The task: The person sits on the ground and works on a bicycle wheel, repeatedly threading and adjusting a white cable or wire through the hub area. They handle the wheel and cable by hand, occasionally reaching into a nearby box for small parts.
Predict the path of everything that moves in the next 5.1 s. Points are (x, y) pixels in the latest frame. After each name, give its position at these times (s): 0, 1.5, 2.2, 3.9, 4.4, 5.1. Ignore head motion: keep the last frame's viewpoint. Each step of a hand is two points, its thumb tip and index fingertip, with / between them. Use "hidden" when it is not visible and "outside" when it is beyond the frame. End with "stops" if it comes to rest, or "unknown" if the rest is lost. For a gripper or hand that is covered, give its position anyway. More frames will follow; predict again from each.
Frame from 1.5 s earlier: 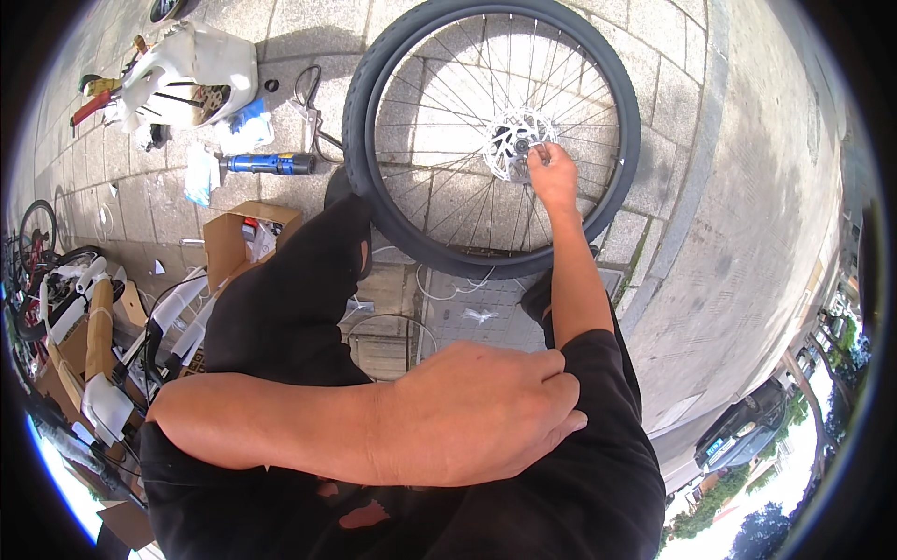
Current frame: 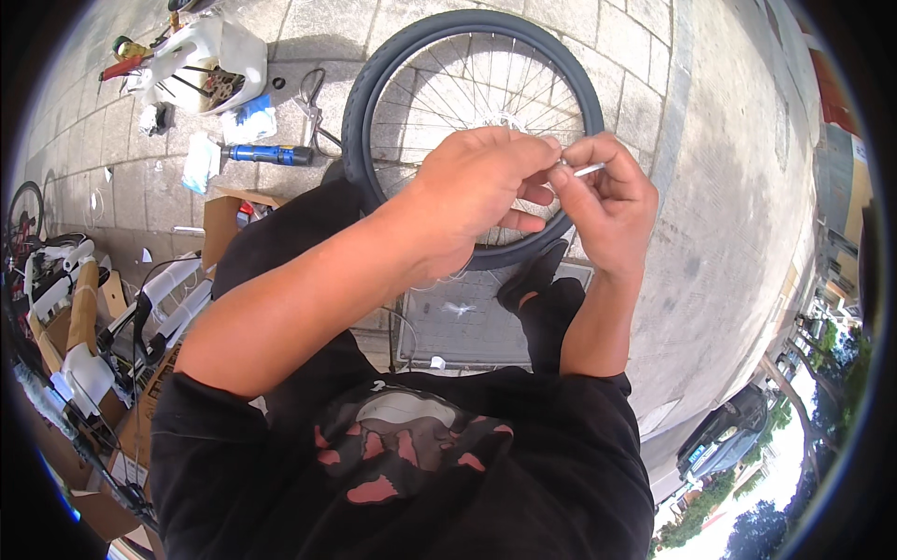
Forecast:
silver L-shaped hex key: (589, 169) (500, 152) stops
left hand: (556, 129)/(559, 160) (449, 345)/(460, 322) stops
right hand: (551, 177)/(555, 161) (493, 151)/(497, 144) stops

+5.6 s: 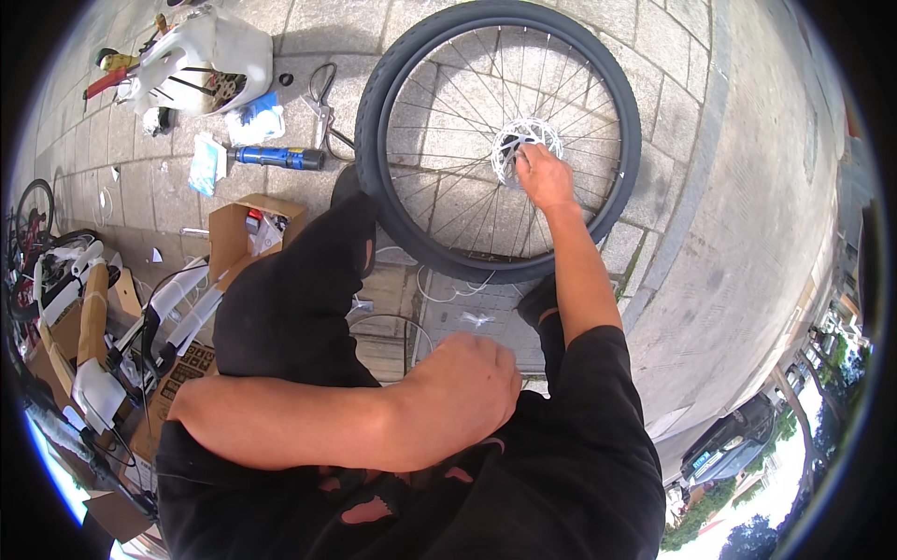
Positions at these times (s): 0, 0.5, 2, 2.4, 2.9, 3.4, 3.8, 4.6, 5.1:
silver L-shaped hex key: (526, 158) (522, 155) (523, 157) (523, 157) (521, 155) (528, 155) (649, 195) (577, 194) (576, 192)
left hand: (466, 399)/(480, 373) (465, 401)/(487, 371) (475, 397)/(489, 371) (476, 397)/(487, 371) (468, 399)/(488, 374) (469, 381)/(487, 357) (646, 242)/(641, 258) (558, 169)/(575, 173) (556, 168)/(574, 170)
right hand: (518, 157)/(524, 151) (517, 157)/(521, 148) (518, 157)/(523, 149) (520, 157)/(524, 150) (518, 156)/(524, 152) (525, 155)/(532, 155) (676, 193)/(657, 190) (587, 192)/(575, 198) (587, 189)/(575, 198)

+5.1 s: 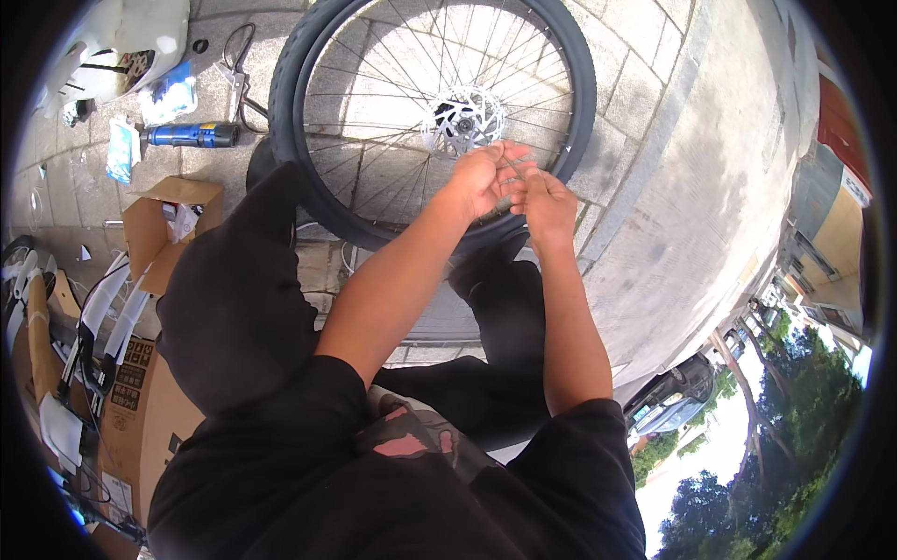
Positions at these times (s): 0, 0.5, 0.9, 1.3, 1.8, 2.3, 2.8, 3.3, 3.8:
right hand: (531, 169)/(516, 177) (530, 167)/(516, 178) (524, 167)/(514, 167) (526, 162)/(512, 171) (524, 164)/(520, 180) (521, 165)/(518, 191) (514, 167)/(524, 170) (529, 161)/(530, 177) (510, 158)/(521, 176)

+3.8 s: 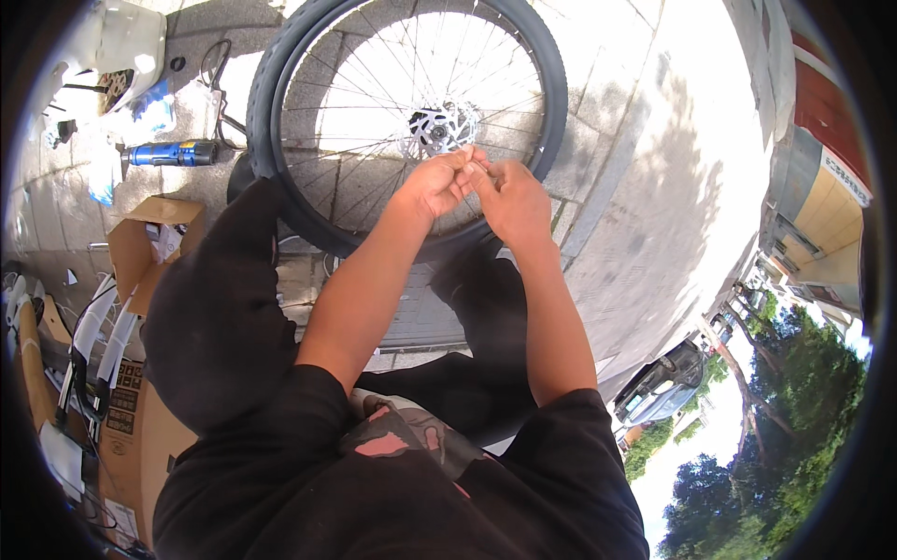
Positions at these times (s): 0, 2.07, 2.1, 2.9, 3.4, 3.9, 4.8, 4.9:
silver L-shaped hex key: (481, 165) (483, 169) (488, 169) (489, 175) (490, 178) (488, 169) (491, 180) (491, 181)
right hand: (483, 162)/(495, 179) (485, 179)/(491, 187) (486, 176)/(488, 187) (480, 184)/(493, 186) (497, 182)/(484, 191) (484, 178)/(492, 189) (480, 188)/(496, 187) (478, 187)/(495, 187)

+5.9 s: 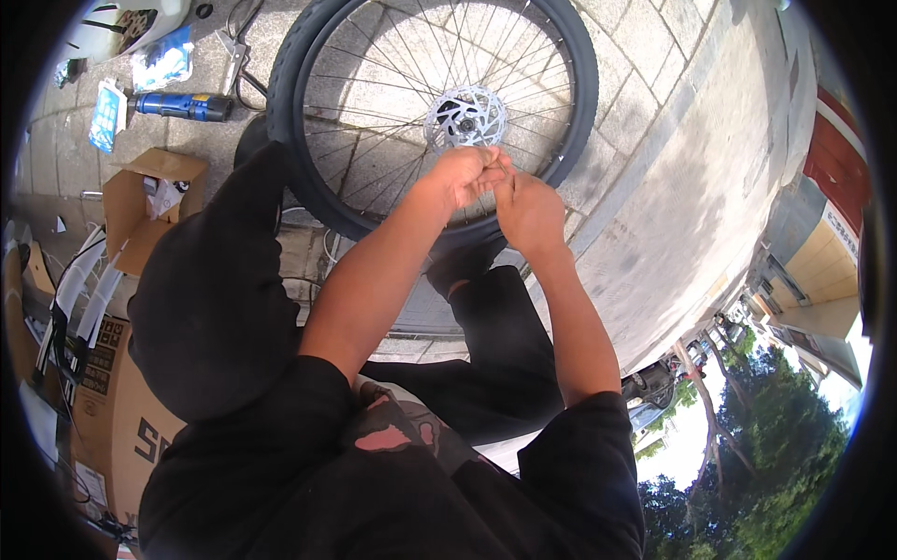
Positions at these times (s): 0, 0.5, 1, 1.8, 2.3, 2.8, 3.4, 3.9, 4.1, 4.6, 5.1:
left hand: (493, 147)/(504, 155) (499, 141)/(507, 149) (497, 141)/(503, 149) (498, 145)/(506, 151) (498, 140)/(506, 155) (495, 139)/(503, 147) (495, 142)/(507, 157) (487, 137)/(498, 144) (484, 136)/(495, 143) (482, 135)/(494, 142) (472, 139)/(485, 149)
right hand: (506, 180)/(513, 193) (501, 178)/(517, 189) (498, 174)/(516, 181) (509, 181)/(523, 195) (506, 160)/(493, 165) (499, 173)/(515, 180) (521, 174)/(509, 173) (517, 164)/(502, 176) (514, 163)/(499, 174) (512, 163)/(499, 176) (495, 165)/(480, 182)

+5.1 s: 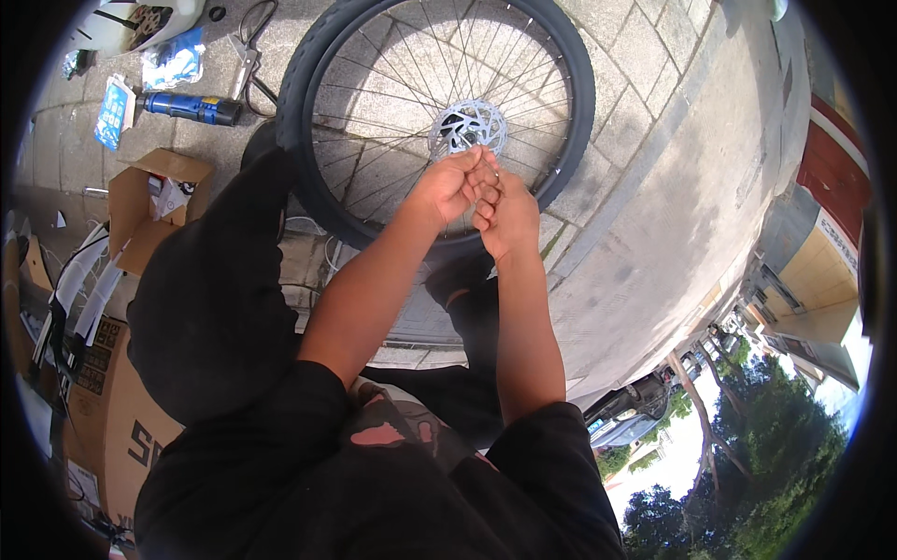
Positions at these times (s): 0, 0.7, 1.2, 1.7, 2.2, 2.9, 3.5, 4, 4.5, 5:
left hand: (473, 149)/(486, 158) (453, 129)/(465, 143) (463, 136)/(472, 146) (473, 129)/(474, 146) (480, 145)/(486, 153) (492, 159)/(500, 171) (487, 152)/(493, 162) (485, 146)/(489, 156) stops
right hand: (496, 173)/(483, 190) (470, 156)/(463, 179) (481, 150)/(463, 162) (493, 146)/(470, 158) (476, 186)/(494, 180) (504, 177)/(488, 178) (488, 166)/(479, 189) (481, 173)/(496, 172) (500, 176)/(511, 191) (490, 170)/(483, 181)

